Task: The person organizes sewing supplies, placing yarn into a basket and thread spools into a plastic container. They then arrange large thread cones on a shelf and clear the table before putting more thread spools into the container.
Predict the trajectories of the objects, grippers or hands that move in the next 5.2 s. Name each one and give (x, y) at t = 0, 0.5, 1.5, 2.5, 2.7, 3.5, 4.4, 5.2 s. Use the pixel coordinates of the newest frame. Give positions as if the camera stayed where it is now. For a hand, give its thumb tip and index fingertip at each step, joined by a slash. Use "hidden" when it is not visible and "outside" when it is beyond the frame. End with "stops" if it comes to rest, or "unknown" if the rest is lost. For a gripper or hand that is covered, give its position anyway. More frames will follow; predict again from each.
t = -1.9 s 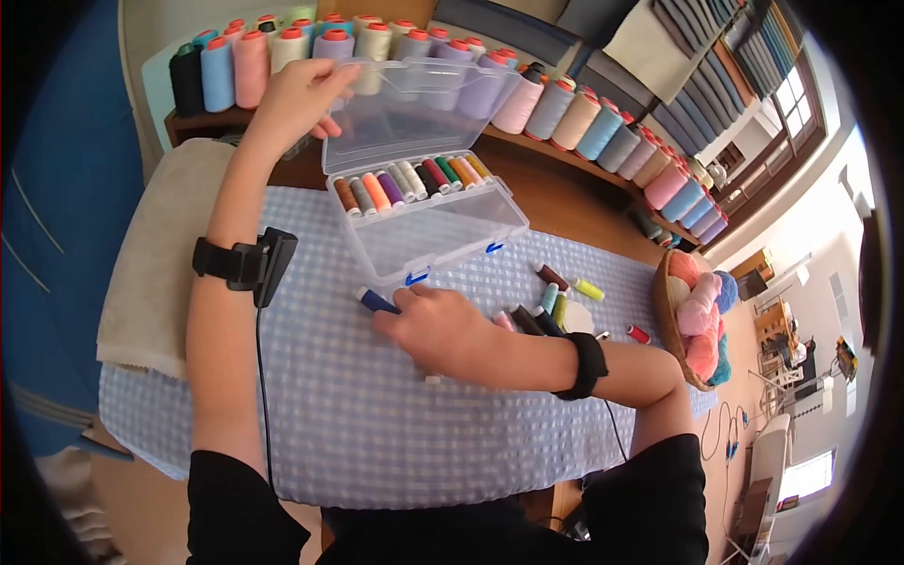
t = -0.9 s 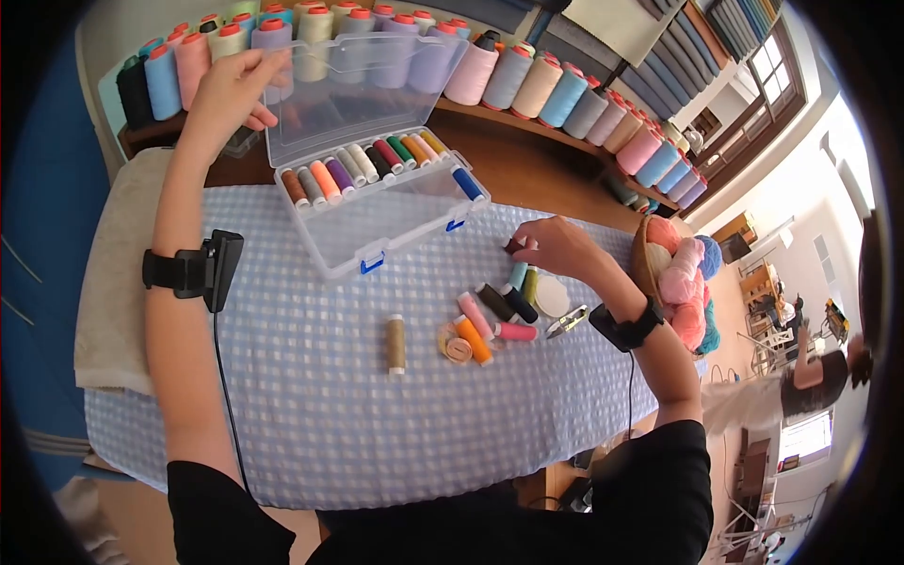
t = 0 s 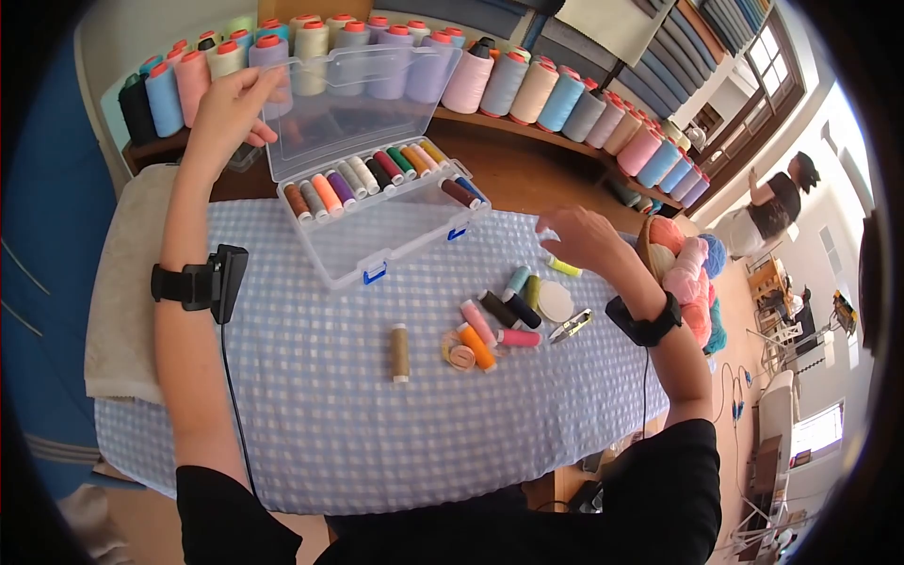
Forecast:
yellow-green thread spool: (564, 266) hidden hidden hidden hidden hidden (428, 201) (439, 195)
light blue thread spool: (516, 281) (516, 281) (482, 214) (415, 196) (418, 201) (403, 209) (414, 209) (414, 209)
olive thread spool: (533, 291) (533, 291) (497, 223) (433, 201) (439, 203) (418, 194) (422, 203) (428, 200)
right hand: (545, 243)/(544, 232) (532, 275)/(522, 252) (481, 238)/(471, 190) (411, 217)/(410, 181) (418, 220)/(416, 187) (420, 225)/(417, 202) (443, 205)/(441, 202) (519, 269)/(523, 253)

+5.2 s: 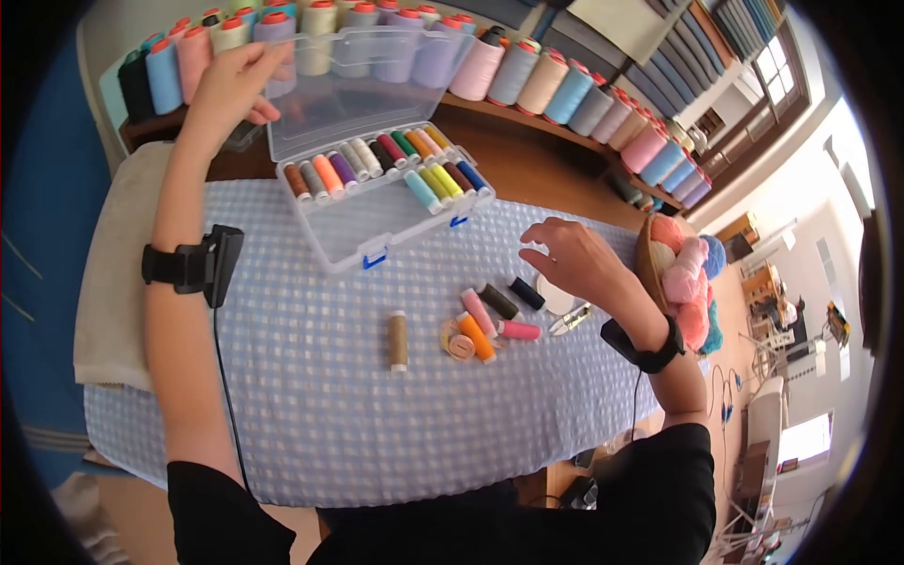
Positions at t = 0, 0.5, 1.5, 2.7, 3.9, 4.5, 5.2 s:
light pink thread spool: (477, 312) (477, 310) (453, 204) (388, 208) stops
dark green thread spool: (499, 301) (497, 299) (473, 200) (400, 198) stops
black thread spool: (527, 294) (516, 301) hidden (416, 196) stops
hot pink thread spool: (518, 331) (518, 331) (518, 331) (518, 331) (369, 203) (359, 202) (374, 211)
orange thread spool: (475, 336) (475, 336) (475, 336) (475, 336) (346, 210) (344, 211) (357, 217)
right hand: (523, 259)/(527, 244) (486, 311)/(498, 281) (464, 226)/(458, 206) (488, 282)/(486, 260) (356, 223)/(356, 195) (346, 212)/(352, 198) (379, 295)/(387, 274)

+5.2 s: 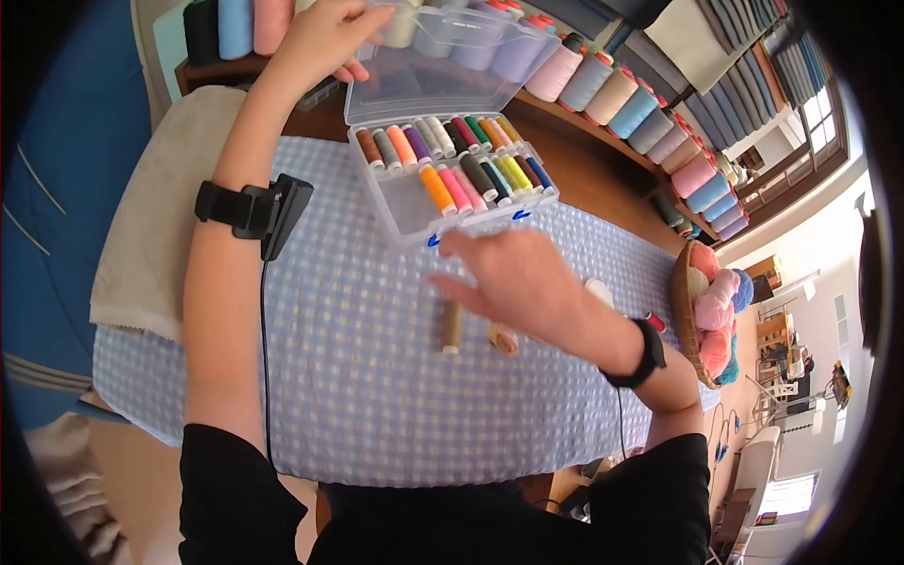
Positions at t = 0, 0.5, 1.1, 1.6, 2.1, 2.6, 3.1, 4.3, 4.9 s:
tan thread spool: (451, 325) (424, 187) (413, 195) stops
red thread spool: (655, 322) (655, 322) (655, 322) (655, 311) (404, 192) (393, 199) stops
round white disc: (597, 292) (597, 292) (597, 292) (597, 292) (597, 292) (597, 292) (600, 270) (492, 148) (492, 148)
metal thread snips: (608, 329) (608, 329) (608, 329) (608, 329) (608, 329) (608, 329) (608, 329) (616, 327) (438, 135)
left hand: (388, 12)/(380, 24) (393, 11)/(383, 23) (370, 11)/(367, 19) (371, 10)/(366, 19) (389, 10)/(381, 22) (375, 12)/(373, 21) (377, 10)/(371, 19) (374, 13)/(368, 38) (392, 11)/(383, 27)
right hand: (449, 274)/(458, 254) (424, 210)/(420, 183) (603, 234)/(601, 226) (651, 314)/(647, 302) (400, 185)/(413, 159) (560, 203)/(561, 194) (590, 284)/(595, 253) (614, 330)/(609, 324) (449, 132)/(449, 122)

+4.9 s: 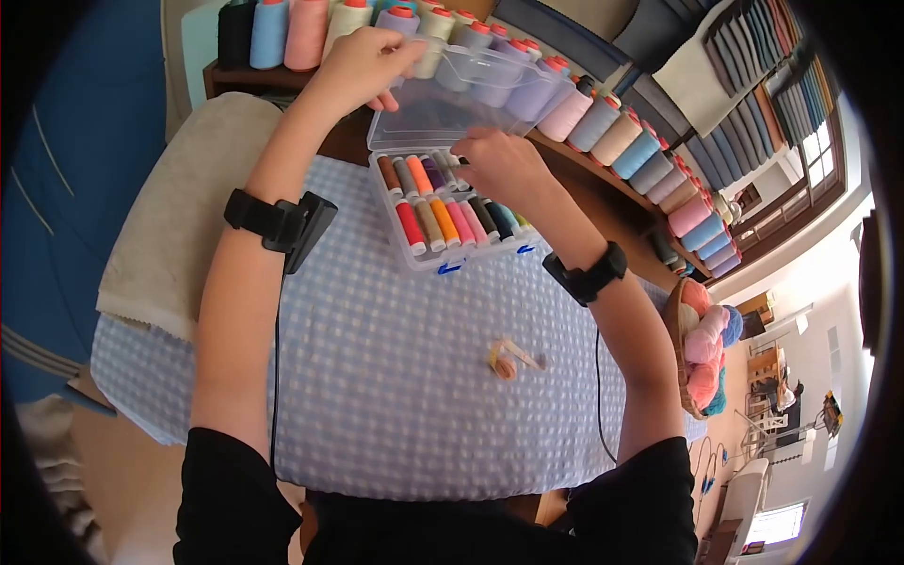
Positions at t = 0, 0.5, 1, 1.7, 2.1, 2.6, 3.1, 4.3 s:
coiled measuring tape: (503, 364) (503, 364) (542, 252) (527, 182) (509, 133) (493, 118) stops
left hand: (427, 47)/(415, 60) (420, 46)/(406, 69) (525, 85)/(511, 56) (531, 188)/(528, 172) (515, 134)/(507, 130) (506, 105)/(509, 100) (505, 118)/(500, 114) (500, 119)/(499, 114)
right hand: (466, 167)/(466, 157) (503, 385)/(505, 357) (546, 275)/(546, 254) (537, 199)/(542, 185) (516, 141)/(519, 127) (524, 139)/(525, 133) (501, 134)/(501, 120) (508, 133)/(508, 122)

